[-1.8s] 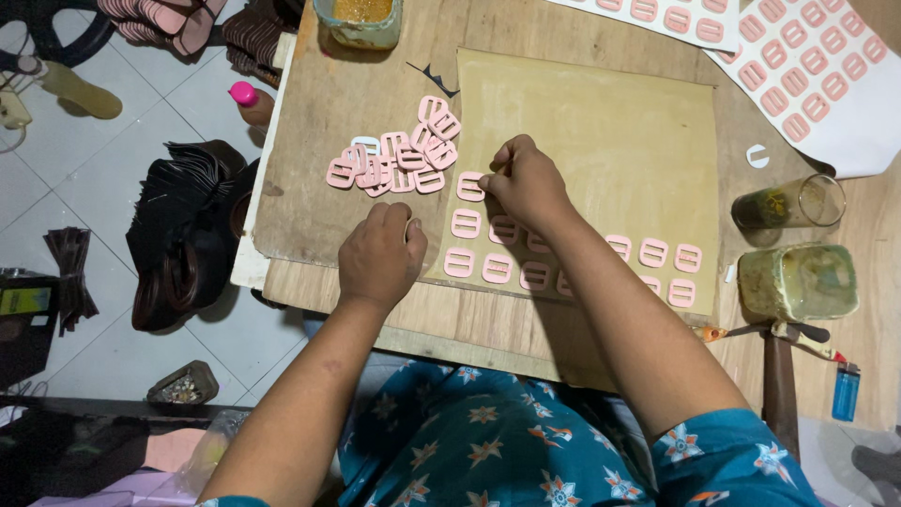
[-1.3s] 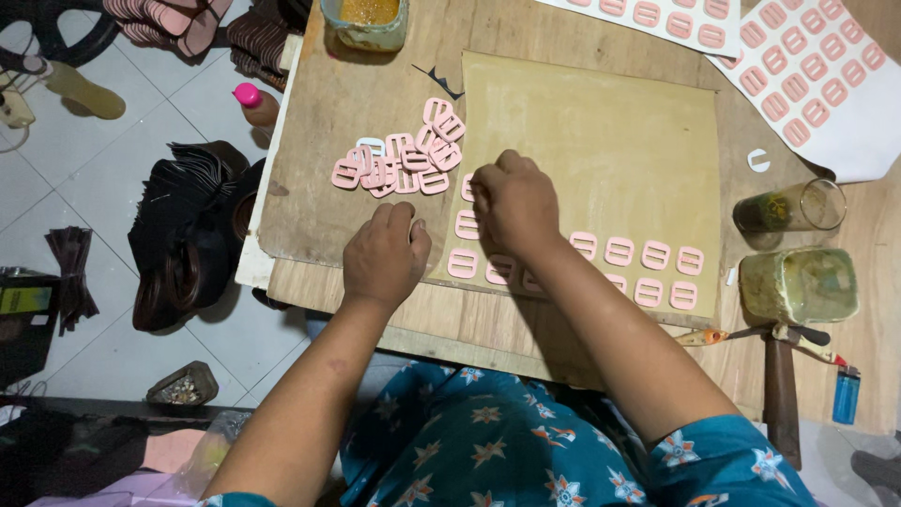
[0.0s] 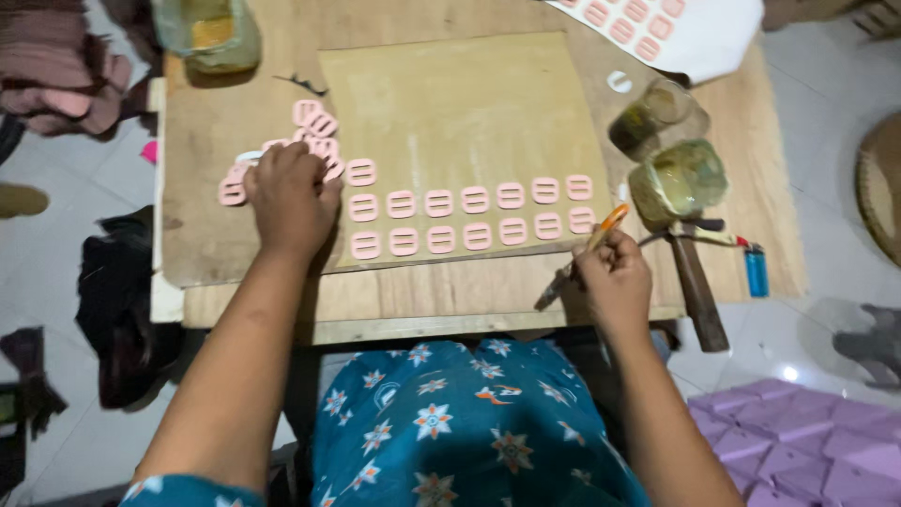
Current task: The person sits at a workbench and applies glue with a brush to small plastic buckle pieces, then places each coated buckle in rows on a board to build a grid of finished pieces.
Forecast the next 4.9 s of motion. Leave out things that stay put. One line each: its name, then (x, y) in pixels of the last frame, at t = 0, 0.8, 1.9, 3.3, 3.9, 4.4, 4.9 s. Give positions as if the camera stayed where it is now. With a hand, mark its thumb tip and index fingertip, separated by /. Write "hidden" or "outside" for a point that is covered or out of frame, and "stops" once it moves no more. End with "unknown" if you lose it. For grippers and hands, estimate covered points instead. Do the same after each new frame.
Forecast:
orange-handled glue brush: (583, 256) (726, 166) (535, 243) (512, 281) (544, 258) (535, 264) (497, 251)
pink and white plastic buckle: hidden (321, 167) (458, 240) (436, 258) (404, 265) stops
left hand: (335, 185)/(322, 174) (303, 175)/(306, 167) (447, 250)/(456, 242) (426, 257)/(426, 251) (371, 266)/(371, 259) (316, 182)/(313, 173) (402, 245)/(407, 242)
right hand: (582, 250)/(603, 235) (708, 170)/(726, 168) (521, 258)/(527, 238) (501, 289)/(503, 275) (539, 263)/(541, 251) (532, 270)/(535, 257) (494, 268)/(495, 245)

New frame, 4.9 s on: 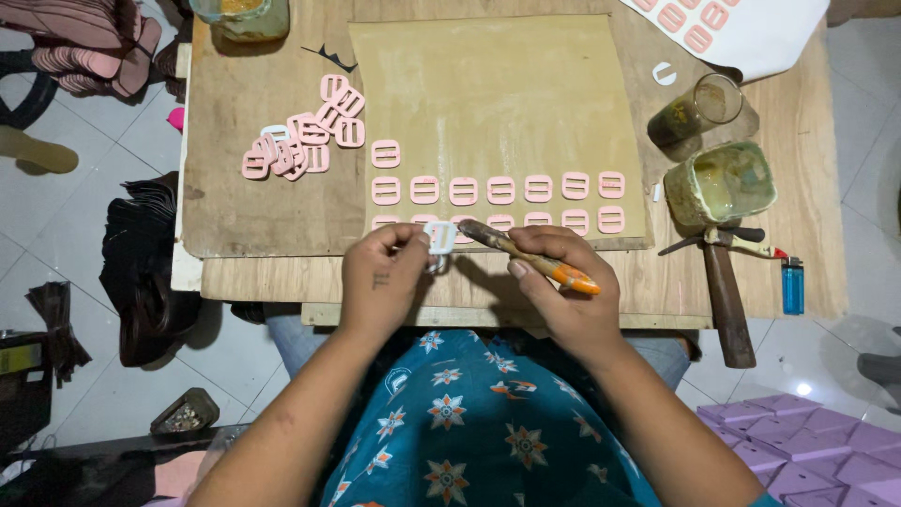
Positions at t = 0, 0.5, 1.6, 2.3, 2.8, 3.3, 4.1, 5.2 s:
orange-handled glue brush: (528, 255) (524, 270) (537, 275) (630, 247) (755, 182) (766, 202) (568, 262) (525, 297)
pink and white plastic buckle: (439, 237) (458, 246) (408, 278) stops
pink and white plastic buckle: hidden hidden hidden hidden hidden (357, 217) (478, 256) (455, 252)
left hand: (424, 239)/(430, 236) (445, 254)/(453, 248) (373, 255)/(372, 246) (298, 170)/(256, 134) (297, 211)/(289, 199) (334, 226)/(335, 212) (461, 267)/(465, 254) (436, 253)/(440, 249)
right hand: (519, 270)/(523, 247) (513, 282)/(517, 260) (527, 282)/(530, 265) (623, 250)/(626, 233) (747, 183)/(769, 176) (760, 200)/(774, 189) (552, 274)/(563, 251) (508, 303)/(513, 284)

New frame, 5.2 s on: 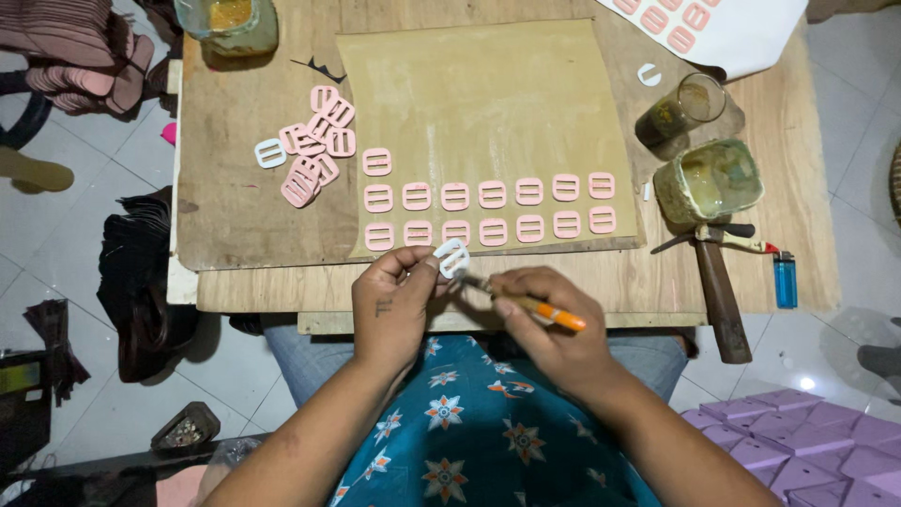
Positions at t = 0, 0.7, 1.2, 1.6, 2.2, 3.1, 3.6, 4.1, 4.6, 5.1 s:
orange-handled glue brush: (521, 300) (562, 277) (559, 278) (562, 271) (532, 276) (500, 292) (507, 296) (535, 276) (532, 278) (528, 281)
pink and white plastic buckle: (450, 258) (339, 257) (361, 236) stops
pink and white plastic buckle: hidden hidden hidden hidden (414, 250) (449, 249) (442, 256) (346, 239) (332, 238) (332, 238)
left hand: (432, 260)/(436, 256) (318, 257)/(316, 239) (325, 237)/(320, 225) (298, 205)/(281, 182) (405, 265)/(395, 241) (436, 274)/(429, 241) (423, 264)/(413, 241) (331, 245)/(321, 232) (306, 244)/(305, 229) (310, 195)/(294, 179)
right hand: (505, 306)/(509, 287) (551, 279)/(556, 264) (548, 280)/(551, 267) (549, 279)/(550, 261) (519, 288)/(519, 267) (487, 304)/(491, 285) (489, 306)/(492, 287) (523, 282)/(528, 265) (522, 285)/(525, 266) (517, 291)/(521, 270)

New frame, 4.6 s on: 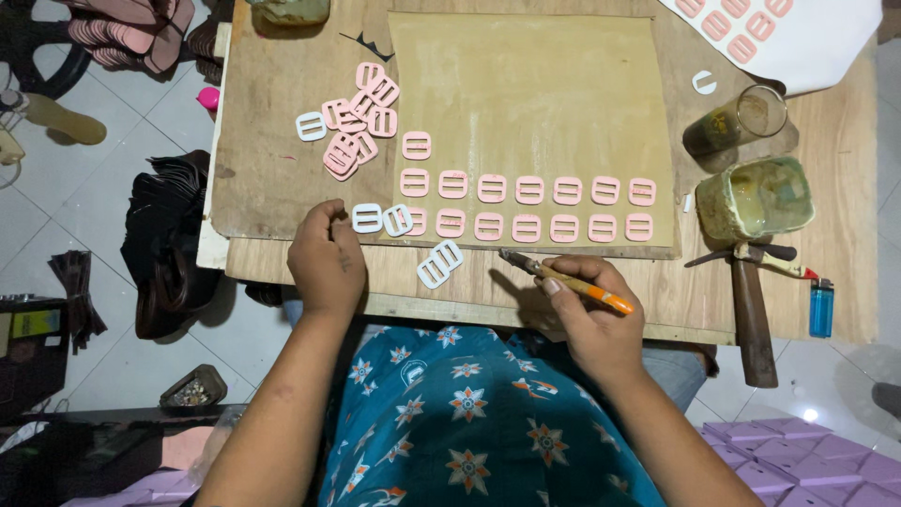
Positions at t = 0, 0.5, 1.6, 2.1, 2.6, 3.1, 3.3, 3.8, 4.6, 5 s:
orange-handled glue brush: (566, 280) (561, 283) (522, 300) (531, 293) (528, 292) (568, 277) (572, 276) (632, 277) (777, 207) (747, 230)
pink and white plastic buckle: hidden (339, 154) (469, 244) (460, 250) (464, 247) (324, 203) (320, 203) (321, 194) stops
pink and white plastic buckle: hidden hidden hidden hidden hidden hidden hidden hidden (348, 183) (439, 233)
pink and white plastic buckle: hidden hidden hidden hidden hidden hidden hidden hidden (335, 176) (420, 224)
left hand: (340, 223)/(340, 207) (348, 173)/(334, 156) (447, 250)/(468, 242) (443, 250)/(458, 250) (444, 250)/(460, 246) (309, 206)/(305, 202) (302, 211)/(302, 200) (310, 206)/(298, 193) (330, 192)/(333, 182) (414, 240)/(422, 230)
right hand: (555, 286)/(559, 267) (549, 292)/(554, 271) (511, 315)/(507, 293) (517, 300)/(520, 282) (512, 299)/(517, 280) (555, 285)/(560, 267) (559, 282)/(567, 264) (619, 280)/(630, 263) (769, 207)/(793, 200) (767, 227)/(746, 219)

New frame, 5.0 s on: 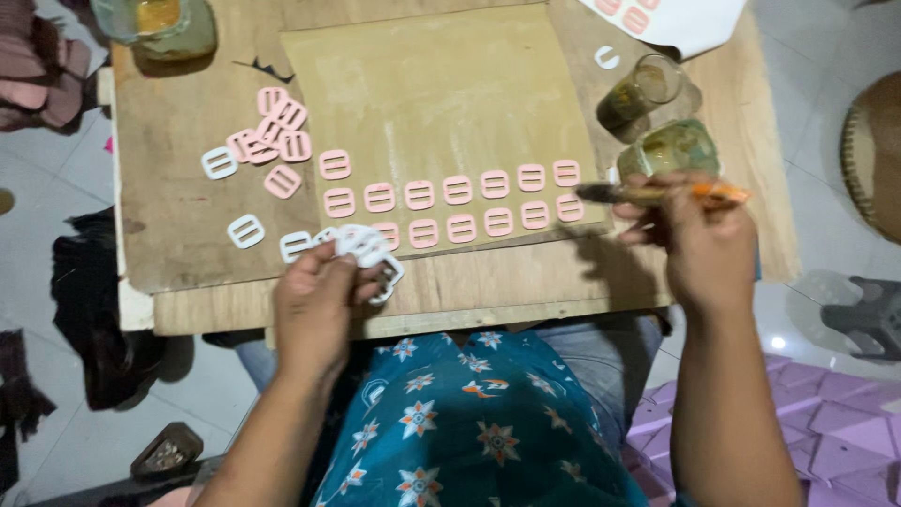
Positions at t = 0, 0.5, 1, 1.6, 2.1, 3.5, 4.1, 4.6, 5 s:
orange-handled glue brush: (662, 193) (507, 278) (480, 295) (484, 303) (490, 261) (479, 278) (469, 307) (531, 258) (541, 258)
pink and white plastic buckle: (369, 248) (419, 258) (425, 250) (419, 252) (446, 276) (489, 237) stops
pink and white plastic buckle: (353, 241) (405, 250) (411, 248) (400, 247) (427, 270) (424, 262) (416, 254) (441, 285) (439, 273)
left hand: (349, 258)/(357, 247) (403, 264)/(407, 261) (406, 267)/(412, 257) (399, 257)/(404, 261) (430, 277)/(426, 278) (421, 276)/(426, 264) (401, 262)/(412, 255) (423, 287)/(425, 280) (419, 280)/(417, 263)
right hand: (677, 187)/(659, 182) (494, 284)/(491, 262) (469, 309)/(466, 289) (464, 308)/(464, 292) (473, 275)/(467, 262) (466, 286)/(462, 270) (456, 310)/(453, 293) (517, 262)/(516, 251) (529, 261)/(533, 246)

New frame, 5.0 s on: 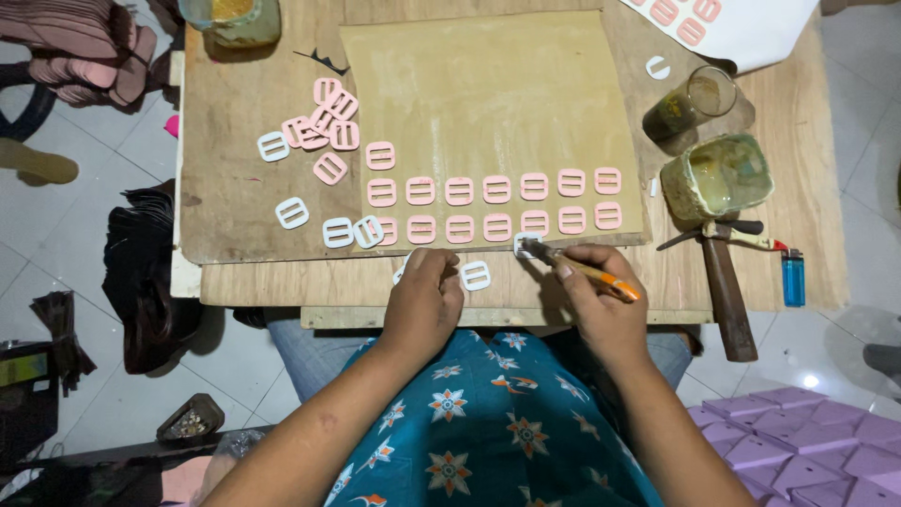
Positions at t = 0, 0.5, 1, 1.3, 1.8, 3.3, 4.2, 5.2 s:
orange-handled glue brush: (579, 269) (753, 209) (788, 171) (691, 229) (570, 278) (574, 278) (573, 278) (513, 285)
pink and white plastic buckle: (329, 169) (332, 169) (371, 201) (440, 238) (478, 253) (420, 209) (412, 208) (412, 208)
pink and white plastic buckle: (345, 135) (345, 135) (345, 135) (345, 135) (345, 135) (345, 135) (343, 133) (455, 230)
left hand: (455, 280)/(455, 263) (337, 187)/(330, 179) (354, 212)/(365, 203) (422, 245)/(431, 242) (460, 263)/(469, 253) (401, 202)/(402, 193) (347, 145)/(343, 132) (431, 246)/(440, 244)
right hand: (566, 271)/(572, 257) (739, 216)/(754, 203) (776, 172)/(790, 160) (696, 230)/(684, 220) (557, 284)/(562, 265) (568, 280)/(572, 265) (564, 280)/(565, 265) (513, 307)/(505, 288)

